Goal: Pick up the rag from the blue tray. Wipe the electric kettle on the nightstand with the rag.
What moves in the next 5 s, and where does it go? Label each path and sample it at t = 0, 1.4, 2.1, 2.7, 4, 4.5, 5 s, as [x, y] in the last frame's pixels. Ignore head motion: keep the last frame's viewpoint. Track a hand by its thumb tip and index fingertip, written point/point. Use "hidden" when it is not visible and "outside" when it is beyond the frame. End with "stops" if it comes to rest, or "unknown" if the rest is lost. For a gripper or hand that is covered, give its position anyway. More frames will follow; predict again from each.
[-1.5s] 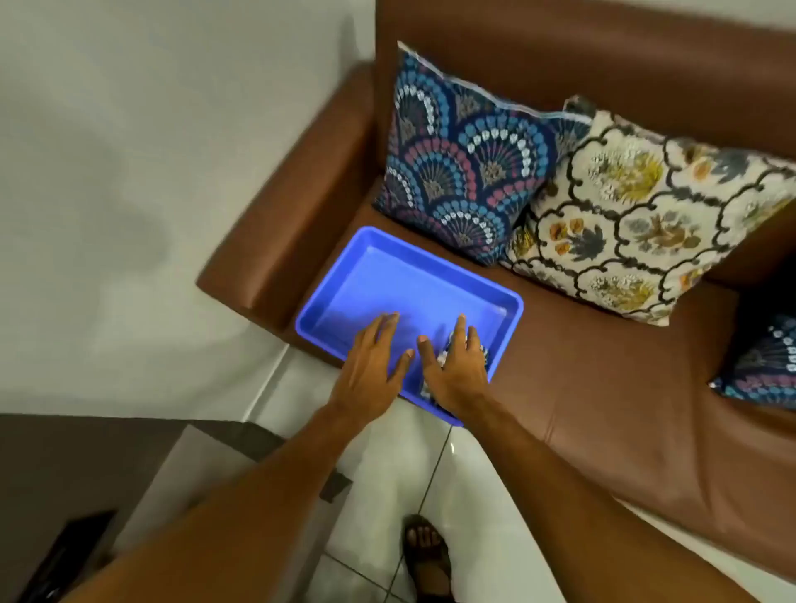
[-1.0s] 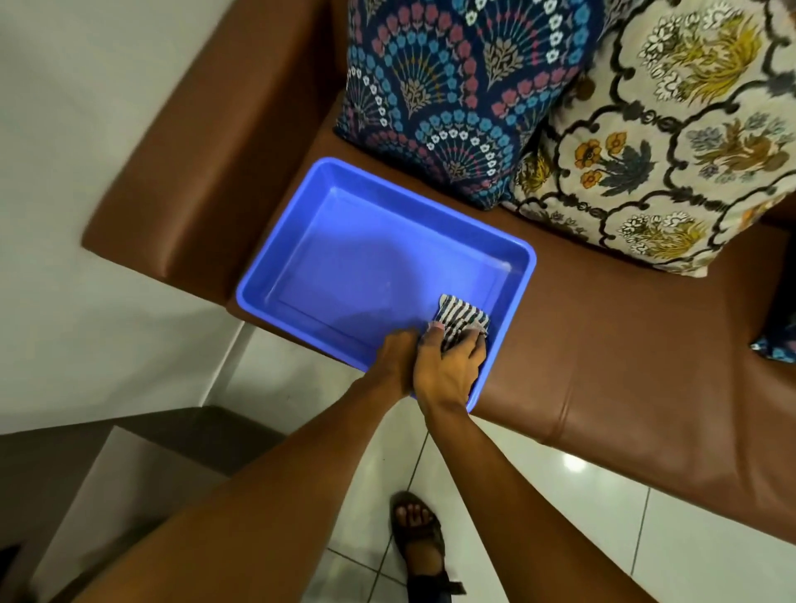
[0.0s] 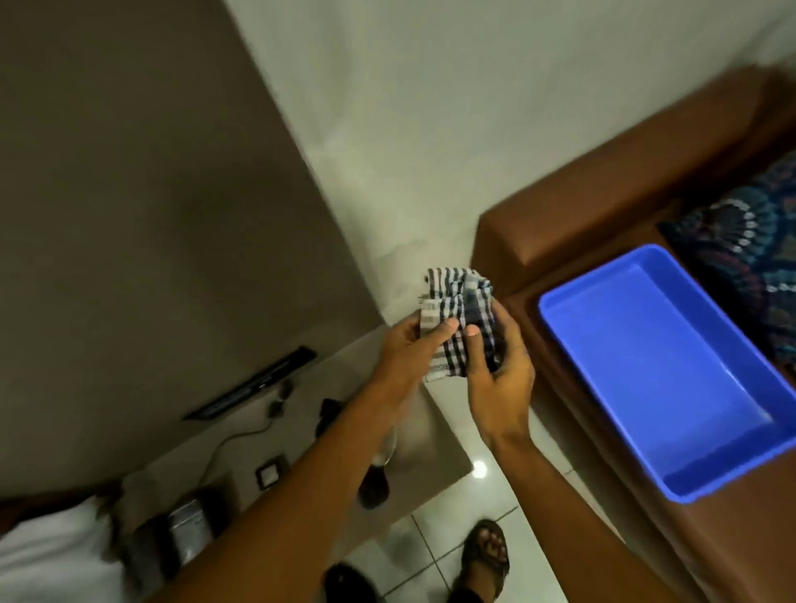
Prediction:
black and white checked rag: [458, 321] [247, 471] [269, 434] [280, 451] [283, 461] [233, 522] [209, 547]
steel electric kettle with black handle: [371, 454] [338, 466] [325, 433] [336, 447] [337, 442] [326, 450] [336, 461]
left hand: [457, 326]/[457, 313] [246, 484]/[250, 465] [273, 475]/[264, 438] [274, 495]/[272, 461] [279, 503]/[284, 469] [223, 556]/[223, 521] [206, 579]/[198, 543]
right hand: [474, 330]/[495, 300] [377, 453]/[364, 473] [352, 435]/[343, 447] [369, 449]/[359, 470] [358, 443]/[352, 447] [338, 452]/[340, 471] [351, 473]/[347, 491]

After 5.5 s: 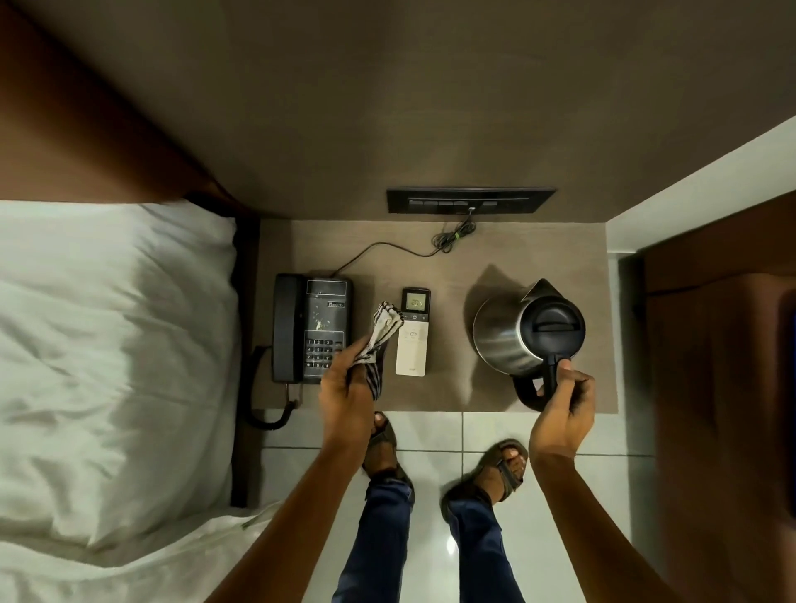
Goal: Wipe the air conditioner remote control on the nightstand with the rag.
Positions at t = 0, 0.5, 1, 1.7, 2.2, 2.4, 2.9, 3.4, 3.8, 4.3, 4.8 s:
black and white checked rag: [377, 344] [351, 335] [353, 327] [419, 291] [407, 333] [413, 295] [418, 347] [411, 322] [410, 287] [412, 355] [360, 320]
left hand: [362, 374]/[368, 338] [337, 358]/[346, 324] [339, 349]/[346, 317] [403, 315]/[416, 286] [398, 365]/[411, 340] [396, 327]/[406, 299] [407, 381]/[417, 357] [403, 360]/[413, 330] [399, 325]/[408, 293] [402, 389]/[416, 364] [339, 338]/[350, 326]
right hand: [568, 367]/[556, 373] [450, 399]/[458, 398] [398, 363]/[433, 345] [418, 365]/[429, 334] [421, 361]/[423, 354] [426, 361]/[428, 344] [423, 367]/[423, 351] [428, 365]/[424, 342] [424, 365]/[426, 341] [423, 371]/[425, 347] [419, 371]/[421, 348]

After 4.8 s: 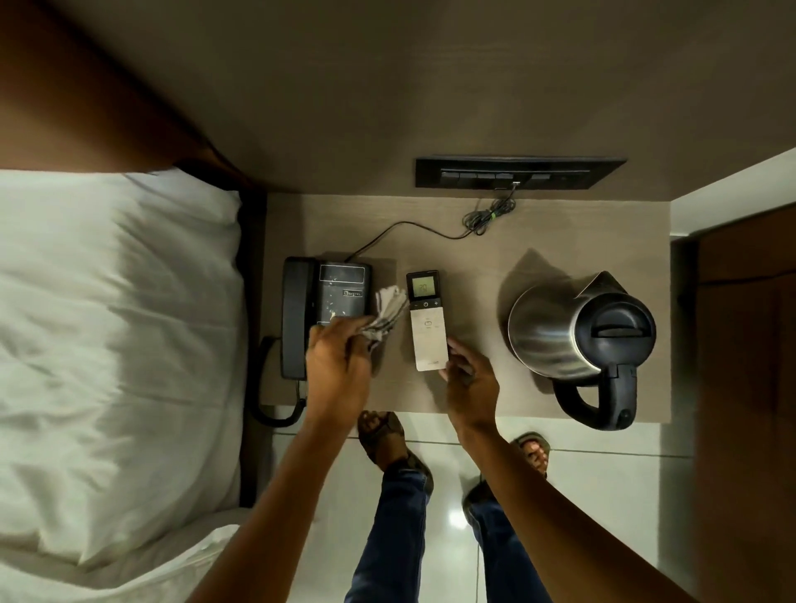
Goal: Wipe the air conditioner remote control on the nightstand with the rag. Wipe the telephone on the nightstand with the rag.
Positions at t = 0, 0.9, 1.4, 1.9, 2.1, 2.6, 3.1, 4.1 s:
black and white checked rag: [382, 316] [347, 255] [338, 355] [336, 262] [338, 324] [344, 267] [342, 436] [643, 265]
left hand: [358, 337]/[371, 323] [327, 298]/[340, 261] [334, 407]/[349, 365] [337, 312]/[337, 267] [339, 385]/[338, 332] [342, 309]/[346, 267] [335, 454]/[346, 432] [627, 256]/[625, 237]
right hand: [446, 370]/[448, 344] [414, 335]/[454, 316] [363, 324]/[374, 294] [363, 318]/[371, 302] [363, 321]/[374, 293] [362, 316]/[374, 296] [363, 321]/[374, 297] [682, 263]/[657, 256]

